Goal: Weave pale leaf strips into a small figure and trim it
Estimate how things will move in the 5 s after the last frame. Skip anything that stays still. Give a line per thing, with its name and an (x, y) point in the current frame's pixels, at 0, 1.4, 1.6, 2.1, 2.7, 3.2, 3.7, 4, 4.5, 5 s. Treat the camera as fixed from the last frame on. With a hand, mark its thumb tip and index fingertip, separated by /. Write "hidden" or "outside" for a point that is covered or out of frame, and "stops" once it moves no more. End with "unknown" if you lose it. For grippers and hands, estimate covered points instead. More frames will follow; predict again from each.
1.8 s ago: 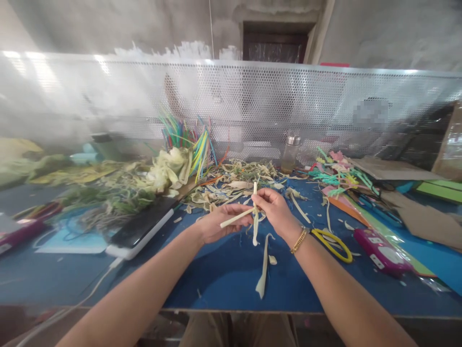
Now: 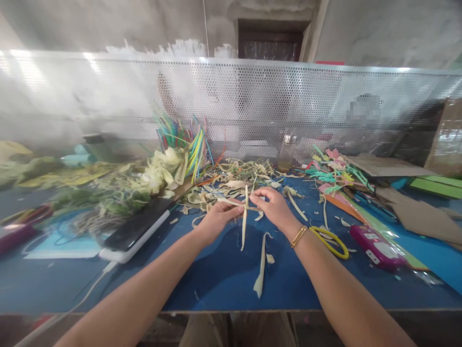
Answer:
pale woven leaf strips: (245, 206) (245, 205) (247, 211) (242, 207) (243, 200) (241, 201) (240, 197) (242, 204) (243, 209) (245, 200)
left hand: (247, 209)/(246, 209) (246, 207)/(247, 209) (248, 212)/(251, 215) (245, 209)/(245, 214) (244, 206)/(245, 203) (236, 198)/(238, 196) (240, 201)/(240, 196) (243, 205)/(244, 204) (246, 209)/(246, 215) (246, 213)/(246, 203)
right hand: (250, 198)/(253, 201) (272, 180)/(270, 183) (250, 198)/(250, 205) (244, 199)/(249, 209) (251, 193)/(256, 202) (249, 194)/(252, 199) (244, 199)/(250, 200) (261, 184)/(252, 196) (246, 198)/(249, 204) (254, 191)/(258, 200)

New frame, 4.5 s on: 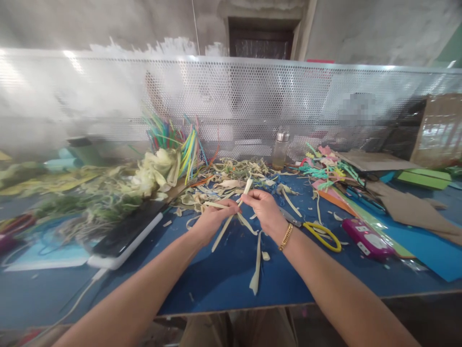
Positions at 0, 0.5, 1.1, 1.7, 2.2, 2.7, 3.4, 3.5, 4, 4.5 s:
pale woven leaf strips: (237, 208) (239, 199) (237, 208) (239, 209) (231, 198) stops
left hand: (240, 208)/(240, 215) (240, 212)/(240, 202) (240, 208)/(240, 212) (240, 209)/(242, 214) (234, 203)/(233, 201) (236, 204)/(234, 199) (237, 204)/(235, 201) (235, 203)/(232, 200) (232, 199)/(226, 198) (232, 199)/(231, 197)
right hand: (239, 197)/(243, 203) (247, 190)/(252, 199) (240, 198)/(240, 202) (242, 196)/(245, 201) (234, 205)/(241, 212) (236, 207)/(235, 213) (237, 204)/(235, 214) (239, 201)/(236, 211) (240, 201)/(236, 208) (236, 204)/(234, 205)

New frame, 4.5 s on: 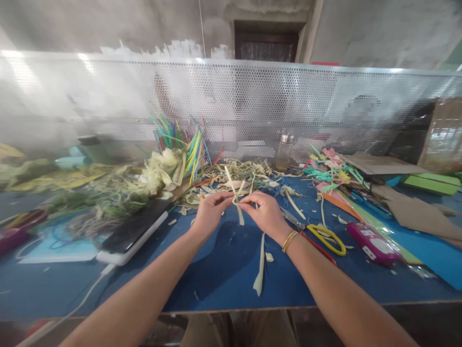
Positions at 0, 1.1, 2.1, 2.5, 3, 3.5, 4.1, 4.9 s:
right hand: (241, 204)/(238, 205) (241, 203)/(240, 205) (239, 202)/(244, 192) (238, 202)/(239, 204) (240, 200)/(246, 207) (240, 199)/(244, 208) (246, 202)/(237, 197) (238, 204)/(237, 204)

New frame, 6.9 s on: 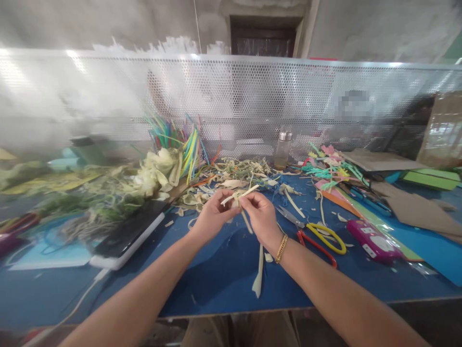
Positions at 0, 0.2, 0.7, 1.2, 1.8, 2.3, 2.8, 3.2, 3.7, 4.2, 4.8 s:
left hand: (243, 209)/(236, 197) (244, 210)/(240, 199) (240, 205)/(235, 198) (237, 205)/(231, 198) (233, 199)/(229, 197) (233, 198)/(229, 196) (236, 201)/(232, 197) (237, 204)/(232, 199) stops
right hand: (241, 199)/(241, 205) (243, 197)/(244, 203) (240, 200)/(241, 204) (229, 218)/(224, 205) (243, 199)/(242, 199) (237, 202)/(231, 202) (236, 201)/(237, 208) (237, 203)/(239, 207) (238, 202)/(244, 200) (242, 208)/(245, 209) (238, 202)/(244, 200)

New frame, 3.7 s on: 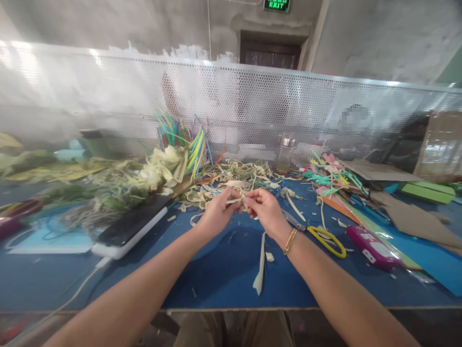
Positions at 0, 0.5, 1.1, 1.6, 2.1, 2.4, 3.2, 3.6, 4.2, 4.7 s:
pale woven leaf strips: (243, 200) (244, 201) (243, 201) (244, 206) (244, 206) (245, 203) (241, 214) (245, 218) (238, 200) (239, 196)
left hand: (241, 203)/(240, 202) (241, 205)/(242, 203) (241, 204)/(243, 203) (239, 207)/(244, 205) (243, 203)/(244, 206) (248, 208)/(242, 214) (246, 206)/(246, 214) (251, 214)/(248, 220) (245, 204)/(241, 203) (242, 203)/(241, 194)
right hand: (243, 199)/(248, 198) (246, 205)/(249, 207) (243, 200)/(248, 198) (244, 203)/(248, 204) (253, 188)/(257, 194) (257, 186)/(260, 192) (242, 202)/(244, 204) (249, 192)/(253, 192) (243, 202)/(242, 208) (251, 195)/(249, 198)

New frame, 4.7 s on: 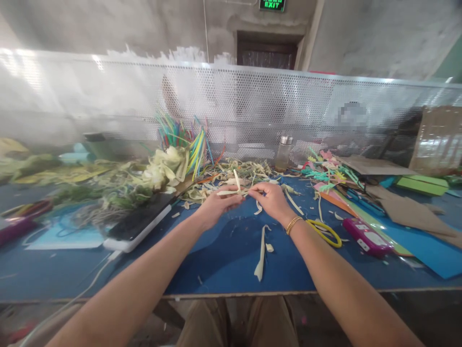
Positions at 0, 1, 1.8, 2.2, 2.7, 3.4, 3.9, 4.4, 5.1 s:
pale woven leaf strips: (240, 192) (239, 190) (231, 192) (236, 192) (243, 187) (241, 201) (242, 201) (236, 189) (242, 202)
left hand: (243, 197)/(241, 190) (243, 193)/(243, 191) (236, 195)/(234, 194) (241, 199)/(241, 192) (237, 196)/(238, 180) (245, 198)/(246, 202) (245, 201)/(245, 207) (239, 190)/(241, 190) (246, 201)/(244, 204)
right hand: (250, 190)/(249, 194) (246, 196)/(244, 202) (247, 196)/(252, 204) (246, 195)/(249, 198) (249, 186)/(251, 188) (246, 190)/(247, 198) (251, 186)/(252, 194) (253, 190)/(253, 193) (247, 190)/(248, 196)

